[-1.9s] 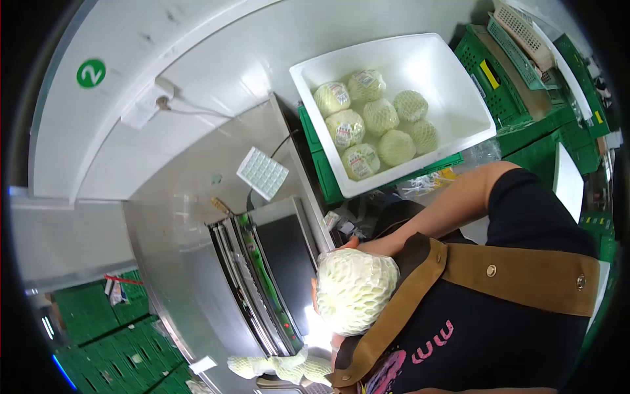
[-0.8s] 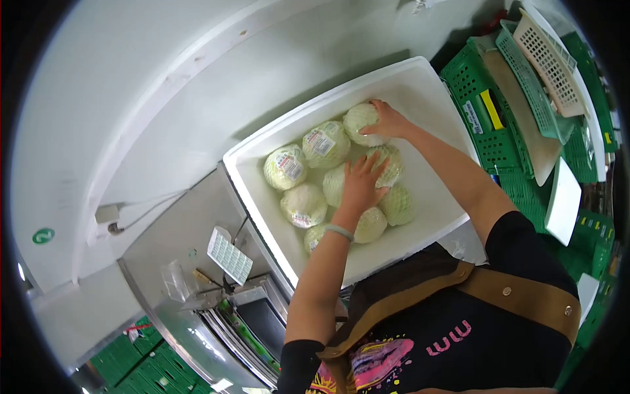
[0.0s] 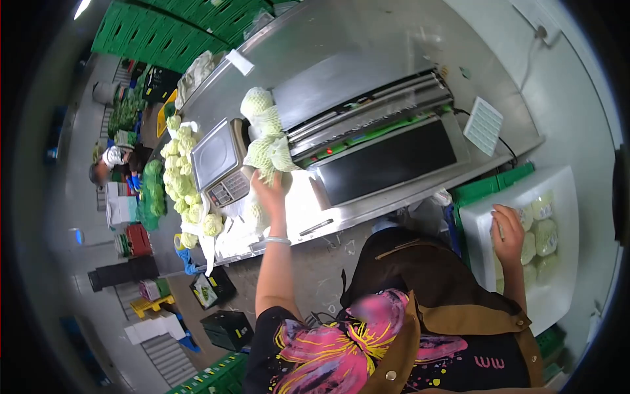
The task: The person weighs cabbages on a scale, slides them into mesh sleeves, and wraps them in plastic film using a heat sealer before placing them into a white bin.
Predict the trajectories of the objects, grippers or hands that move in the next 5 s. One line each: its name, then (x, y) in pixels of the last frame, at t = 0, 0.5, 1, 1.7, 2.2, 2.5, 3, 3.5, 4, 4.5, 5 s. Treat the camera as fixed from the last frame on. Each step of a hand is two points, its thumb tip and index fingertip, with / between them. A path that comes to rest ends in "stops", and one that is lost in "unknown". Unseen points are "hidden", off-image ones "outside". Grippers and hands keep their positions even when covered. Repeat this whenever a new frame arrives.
cabbage in white mesh sleeve: (273, 181) (263, 180) (247, 124) (325, 58) (325, 58) (325, 58) (325, 59) (361, 138) (373, 152) (372, 185) (383, 243)
left hand: (279, 173)/(259, 170) (278, 182)/(258, 172) (255, 134)/(244, 125) (294, 113)/(288, 111) (280, 134)/(280, 142) (293, 69)/(297, 71) (339, 91)/(322, 67) (343, 139)/(364, 158) (332, 166)/(334, 180) (373, 181)/(367, 178) (385, 233)/(407, 231)
right hand: (498, 220)/(497, 213) (383, 202)/(378, 195) (314, 139)/(307, 114) (392, 75)/(398, 62) (411, 77)/(416, 87) (356, 39)/(360, 43) (345, 82)/(358, 69) (385, 152)/(400, 164) (410, 137)/(420, 152) (372, 175)/(372, 174) (398, 231)/(401, 224)

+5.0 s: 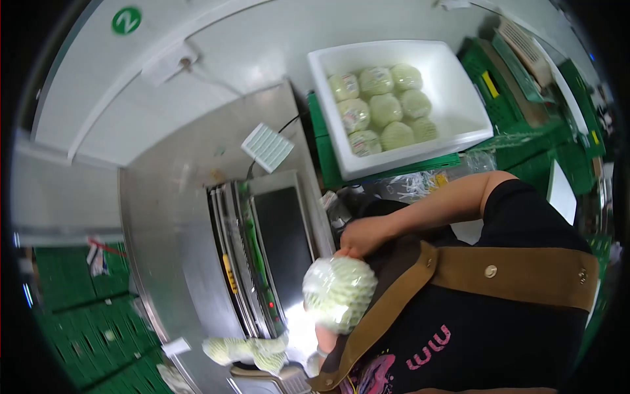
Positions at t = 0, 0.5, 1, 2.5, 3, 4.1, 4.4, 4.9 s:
cabbage in white mesh sleeve: (340, 293) (431, 111) (450, 120) hidden hidden hidden hidden hidden
cabbage in white mesh sleeve: hidden hidden hidden (201, 301) (203, 276) (187, 270) (187, 270) (205, 280)
left hand: (335, 285)/(338, 260) (356, 137)/(351, 131) (355, 165)/(354, 161) (199, 334)/(196, 314) (201, 295)/(195, 294) (206, 348)/(213, 347) (181, 293)/(182, 291) (212, 287)/(199, 286)
right hand: (343, 263)/(339, 257) (443, 132)/(416, 101) (457, 135)/(445, 111) (201, 313)/(180, 295) (196, 271)/(184, 261) (182, 206)/(191, 208) (175, 245)/(176, 242) (201, 281)/(201, 263)

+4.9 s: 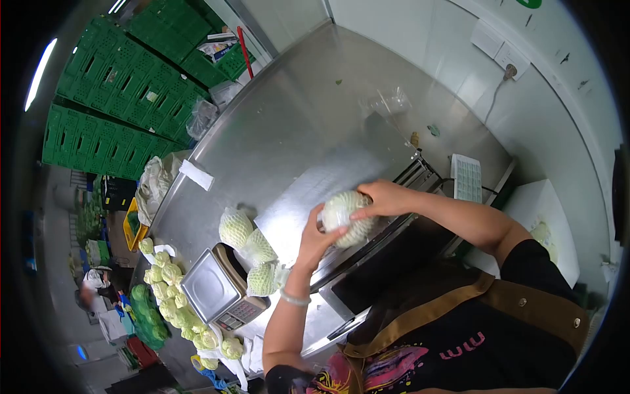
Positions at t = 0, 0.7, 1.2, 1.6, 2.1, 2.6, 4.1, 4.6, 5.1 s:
cabbage in white mesh sleeve: (348, 218) (395, 274) (395, 272) (421, 342) (454, 333) (565, 300) (555, 279) hidden hidden
cabbage in white mesh sleeve: (282, 275) (282, 275) (282, 275) (282, 275) (282, 275) (282, 275) (282, 275) (284, 276) (280, 306)
left hand: (349, 233)/(325, 206) (360, 294)/(368, 301) (374, 267)/(367, 272) (413, 314)/(400, 307) (447, 312)/(457, 299) (536, 290)/(543, 282) (359, 302)/(365, 294) (284, 270)/(274, 282) (274, 326)/(269, 303)
right hand: (355, 223)/(358, 200) (411, 258)/(423, 266) (405, 243)/(413, 245) (401, 318)/(397, 312) (477, 340)/(491, 307) (561, 305)/(563, 294) (537, 274)/(541, 265) (444, 301)/(439, 297) (387, 306)/(377, 297)

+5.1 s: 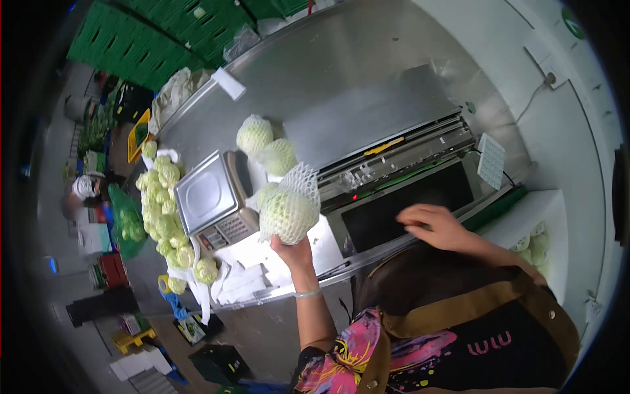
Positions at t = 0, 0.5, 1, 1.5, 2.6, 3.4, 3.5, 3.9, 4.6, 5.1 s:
cabbage in white mesh sleeve: (289, 210) (375, 114) (376, 114) (376, 114) (415, 199) (409, 203) (407, 204) (429, 267) (534, 294) (562, 305)
left hand: (275, 232)/(275, 207) (365, 133)/(345, 117) (327, 187)/(319, 191) (294, 160)/(299, 166) (384, 181)/(395, 196) (375, 206)/(371, 210) (388, 210)/(385, 204) (432, 229)/(439, 222) (529, 271)/(531, 263) (540, 291)/(545, 293)
right hand: (410, 232)/(402, 219) (383, 126)/(379, 89) (443, 134)/(448, 125) (477, 108)/(474, 116) (428, 192)/(436, 204) (429, 186)/(432, 186) (426, 189)/(426, 187) (438, 258)/(433, 256) (525, 323)/(551, 289) (548, 306)/(563, 305)

